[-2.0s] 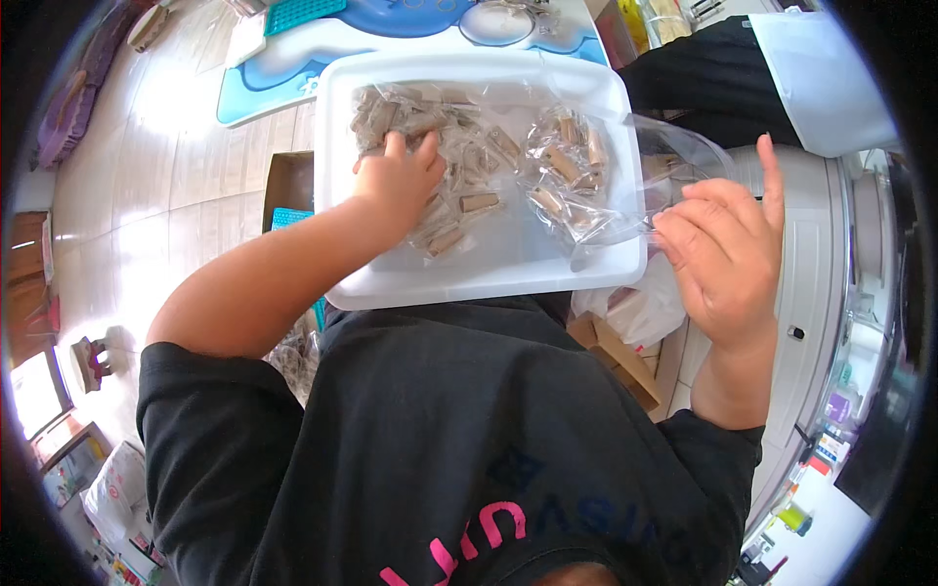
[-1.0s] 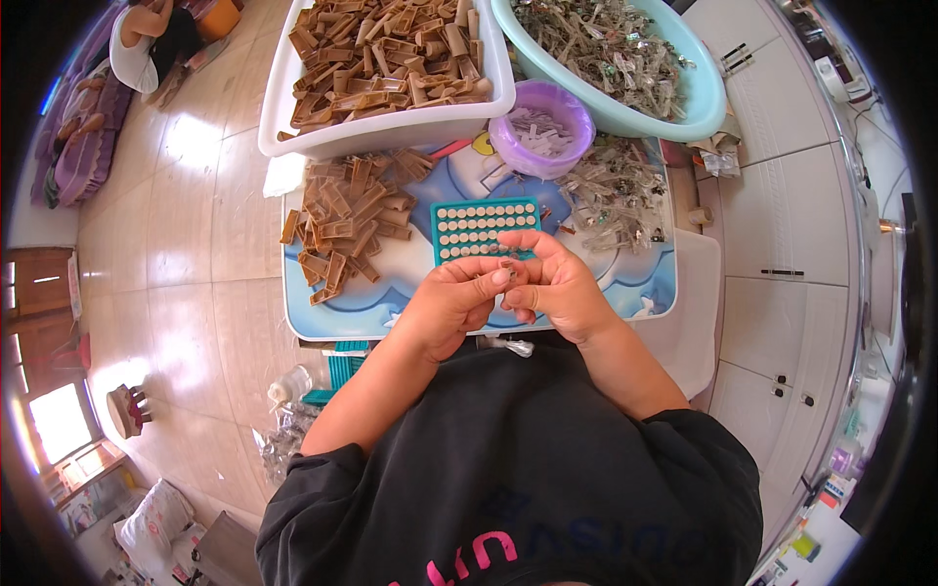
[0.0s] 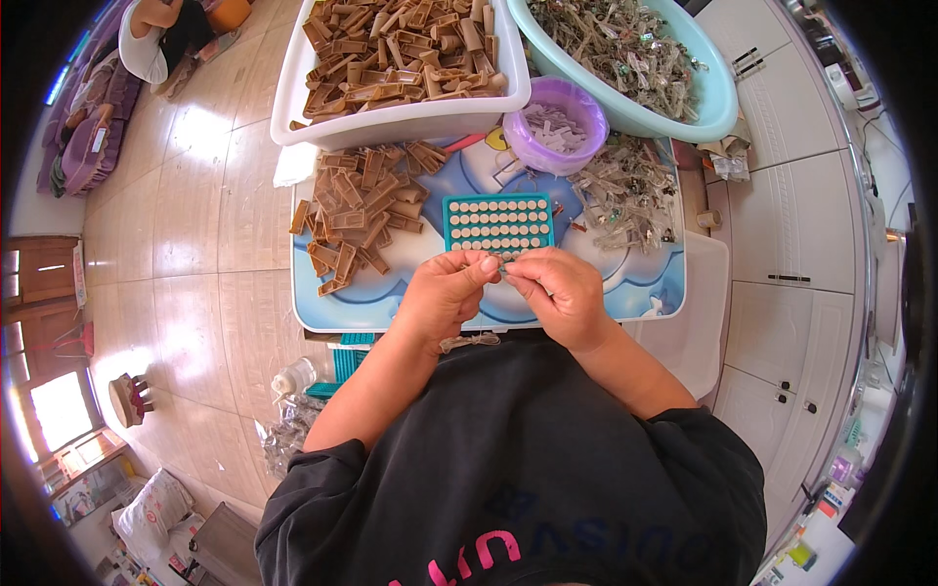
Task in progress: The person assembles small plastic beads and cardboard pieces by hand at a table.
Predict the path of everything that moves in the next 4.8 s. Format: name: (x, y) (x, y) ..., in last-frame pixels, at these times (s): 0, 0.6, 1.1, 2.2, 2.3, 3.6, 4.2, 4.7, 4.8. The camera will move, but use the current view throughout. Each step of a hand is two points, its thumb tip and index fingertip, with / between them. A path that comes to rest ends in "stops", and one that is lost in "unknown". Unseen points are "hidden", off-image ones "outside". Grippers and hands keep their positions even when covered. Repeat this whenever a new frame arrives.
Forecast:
brown hollow casing half: hidden hidden (485, 278) (470, 257) (470, 256) (474, 279) (488, 277) stops
clear LED strip with circuit board: (501, 271) (502, 272) (480, 291) (477, 287) (483, 303) (466, 321) (481, 321) stops
left hand: (492, 257)/(491, 272) (489, 259)/(500, 268) (466, 244)/(496, 235) (460, 244)/(450, 218) (459, 242)/(450, 217) (465, 261)/(476, 245) (475, 262)/(487, 250) stops
right hand: (513, 276)/(517, 266) (516, 267)/(518, 260) (500, 264)/(506, 258) (476, 300)/(492, 278) (478, 298)/(493, 277) (514, 274)/(512, 255) (516, 268)/(523, 259) (519, 267)/(519, 260) (527, 259)/(526, 250)

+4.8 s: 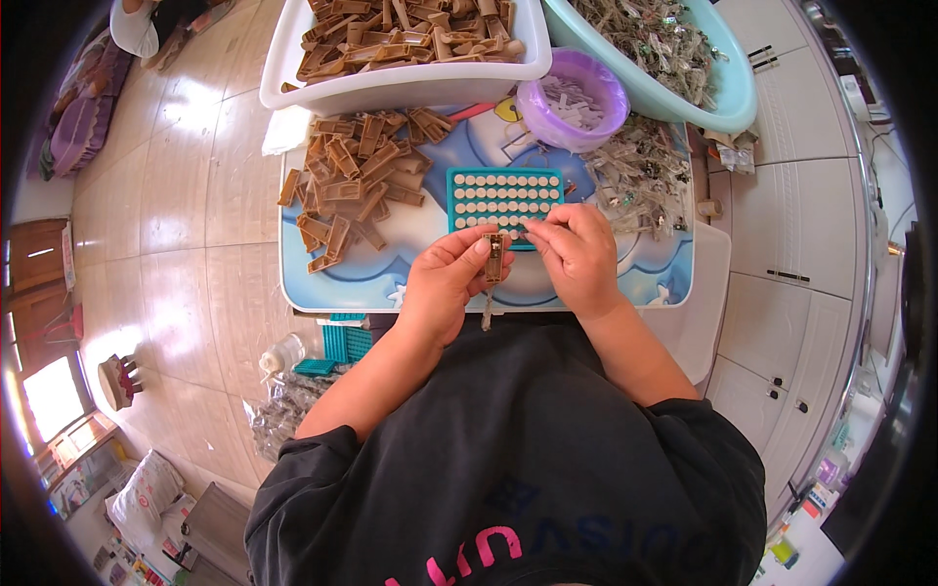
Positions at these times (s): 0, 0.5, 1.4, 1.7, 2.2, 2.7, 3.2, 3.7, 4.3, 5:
brown hollow casing half: (492, 258) (492, 259) (500, 266) (498, 260) (499, 258) (494, 264) (464, 264) (422, 254) (451, 253) (427, 257)
clear LED strip with circuit board: (488, 305) (483, 305) (493, 311) (492, 309) (488, 304) (487, 311) (454, 309) (435, 302) (453, 305) (438, 306)
silver button battery: (523, 226) (514, 241) (502, 250) (501, 247) (501, 245) hidden hidden hidden hidden hidden
silver button battery: hidden hidden hidden hidden (542, 225) (497, 251) hidden hidden hidden hidden
left hand: (482, 238)/(495, 229) (482, 240)/(493, 231) (488, 244)/(502, 237) (486, 238)/(500, 229) (489, 239)/(500, 230) (485, 242)/(499, 234) (459, 242)/(471, 231) (409, 232)/(423, 224) (439, 228)/(452, 224) (413, 234)/(429, 227)
right hand: (535, 239)/(535, 230) (522, 246)/(534, 239) (509, 252)/(518, 245) (545, 234)/(549, 220) (548, 229)/(555, 221) (508, 249)/(519, 242) (476, 242)/(474, 232) (404, 162)/(393, 148) (472, 226)/(469, 200) (424, 189)/(413, 162)

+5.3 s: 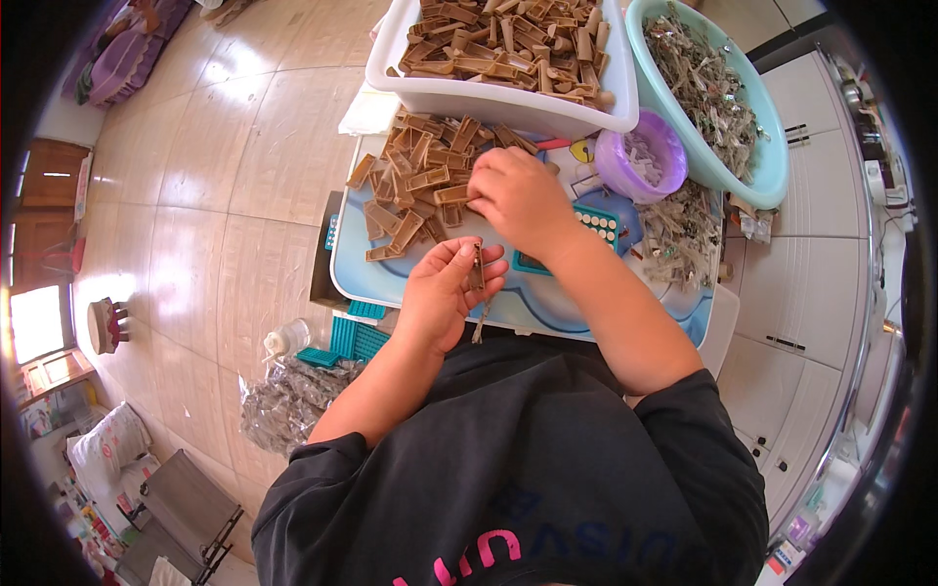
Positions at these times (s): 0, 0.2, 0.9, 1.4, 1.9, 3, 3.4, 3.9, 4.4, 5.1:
brown hollow casing half: (475, 268) (478, 266) (478, 267) (483, 268) (484, 267) (501, 268) (531, 275) (547, 290) (543, 281) (543, 280)
clear LED strip with circuit board: (481, 318) (484, 316) (483, 318) (489, 317) (489, 315) (492, 314) (516, 320) (531, 334) (533, 330) (525, 327)
brown rounded casing cover: (453, 193) (486, 176) (478, 177) (482, 177) (482, 177) hidden hidden hidden hidden hidden
brown rounded casing cover: hidden hidden hidden hidden hidden (529, 249) (552, 261) (566, 276) (568, 283) (557, 279)
left hand: (466, 245)/(479, 241) (470, 241)/(483, 240) (470, 244)/(483, 241) (475, 243)/(488, 242) (476, 242)/(488, 238) (500, 245)/(511, 242) (524, 251)/(541, 248) (549, 265)/(560, 259) (544, 251)/(553, 251) (535, 252)/(560, 248)
right hand: (482, 200)/(478, 189) (513, 181)/(504, 179) (498, 174)/(500, 161) (538, 161)/(540, 154) (543, 159)/(542, 141) (540, 241)/(538, 202) (556, 272)/(567, 248) (565, 284)/(568, 261) (558, 306)/(583, 256) (549, 311)/(576, 250)

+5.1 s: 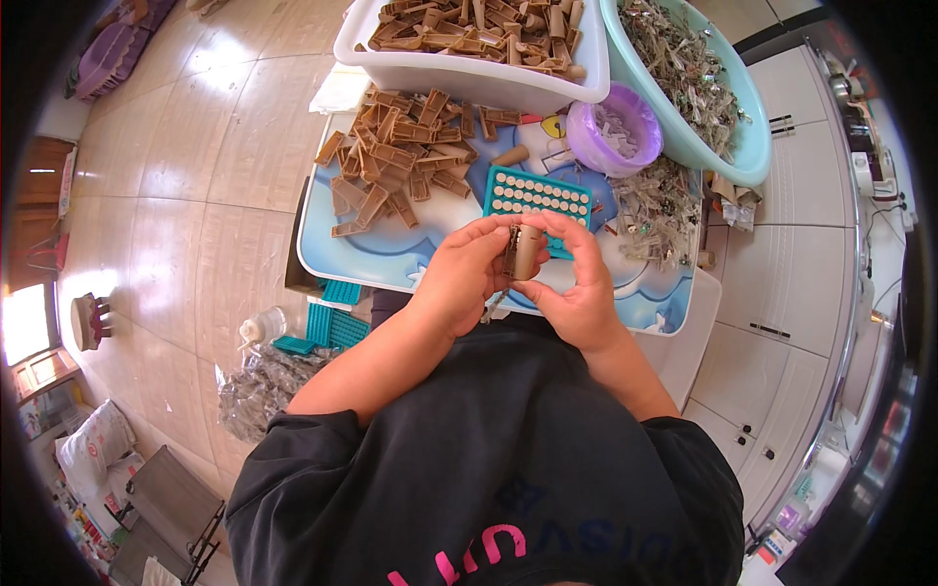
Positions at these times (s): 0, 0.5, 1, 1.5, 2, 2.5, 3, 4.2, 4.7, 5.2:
brown hollow casing half: (511, 253) (515, 250) (527, 255) (555, 251) (539, 238) (527, 232) (522, 247) (530, 256) stops
clear LED strip with circuit board: (494, 302) (496, 303) (501, 301) (506, 300) (512, 298) (491, 287) (507, 304) (541, 309) stops
brown rounded casing cover: (526, 252) (525, 248) (533, 251) (556, 247) (541, 236) (529, 230) (523, 246) (531, 255) stops
left hand: (503, 224)/(529, 221) (509, 225)/(530, 216) (537, 263)/(521, 206) (538, 265)/(534, 242) (528, 239)/(538, 215) (513, 225)/(535, 210) (515, 226)/(534, 220) (519, 235)/(535, 225) (528, 236)/(537, 228) (531, 234)/(542, 231)
right hand: (519, 286)/(545, 221) (519, 282)/(540, 218) (537, 267)/(546, 220) (579, 259)/(571, 229) (579, 220)/(580, 193) (603, 130)/(601, 124) (607, 131)/(603, 125) (568, 250)/(568, 240) (561, 252)/(566, 243) (556, 252)/(567, 241)

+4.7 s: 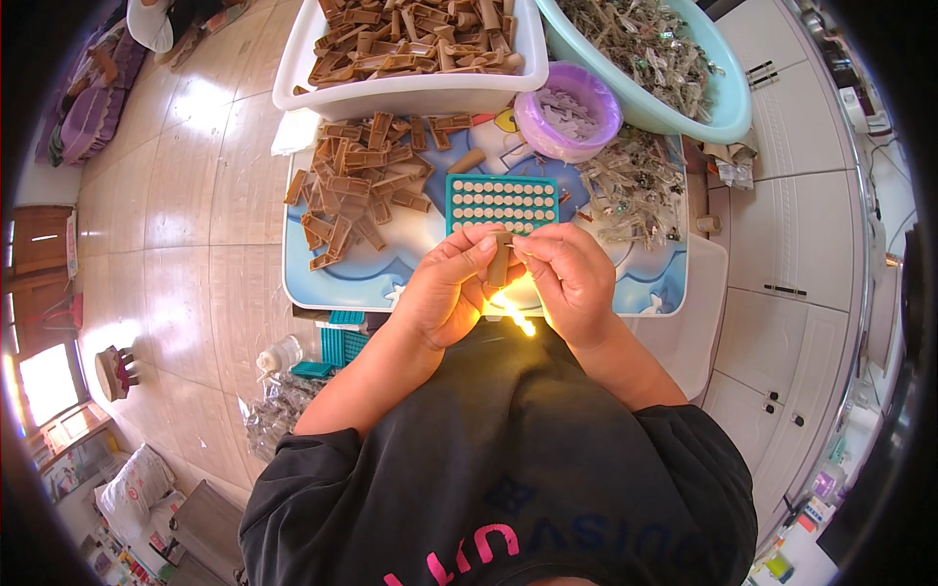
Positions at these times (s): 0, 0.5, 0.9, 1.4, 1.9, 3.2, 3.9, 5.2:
brown hollow casing half: (498, 261) (496, 262) (496, 263) (497, 266) hidden hidden hidden (653, 336)
clear LED strip with circuit board: (514, 314) (513, 317) (512, 317) (506, 323) (717, 266) hidden hidden hidden
brown rounded casing cover: (500, 259) (498, 260) (498, 261) (499, 265) hidden hidden hidden (653, 336)
brown hollow casing half: hidden hidden hidden hidden hidden (497, 291) (518, 269) hidden
clear LED strip with circuit board: hidden hidden hidden hidden hidden (647, 208) (702, 199) (534, 252)
left hand: (487, 242)/(497, 232) (489, 240)/(502, 234) (490, 231)/(507, 233) (493, 242)/(512, 235) (406, 224)/(396, 202) (507, 304)/(529, 285) (550, 274)/(553, 259) (518, 236)/(526, 241)
right hand: (524, 252)/(525, 243) (520, 253)/(527, 240) (519, 250)/(527, 243) (519, 259)/(527, 244) (747, 266)/(725, 248) (647, 197)/(650, 190) (730, 192)/(727, 185) (545, 255)/(552, 246)

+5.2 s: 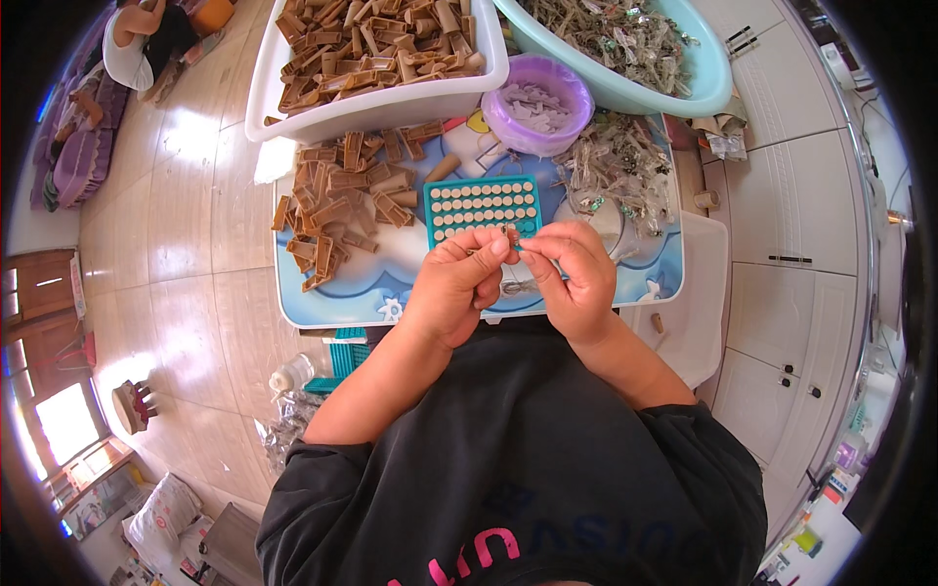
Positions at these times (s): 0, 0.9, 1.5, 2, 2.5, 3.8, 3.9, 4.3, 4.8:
brown hollow casing half: hidden (476, 279) (473, 263) (479, 264) (470, 259) (464, 258) (470, 268) (481, 294) (473, 278)
clear LED strip with circuit board: (514, 252) (514, 258) (481, 292) (477, 297) (473, 298) hidden hidden (472, 323) (472, 318)
left hand: (497, 238)/(507, 241) (487, 245)/(503, 247) (458, 233)/(491, 217) (469, 243)/(491, 221) (463, 239)/(480, 220) (452, 240)/(459, 218) (456, 246)/(464, 225) (476, 279)/(488, 263) (463, 263)/(476, 248)
right hand: (526, 254)/(532, 244) (528, 248)/(538, 242) (495, 256)/(504, 247) (500, 252)/(509, 244) (490, 264)/(501, 250) (479, 279)/(475, 264) (485, 271)/(486, 257) (495, 279)/(497, 272) (522, 234)/(525, 223)

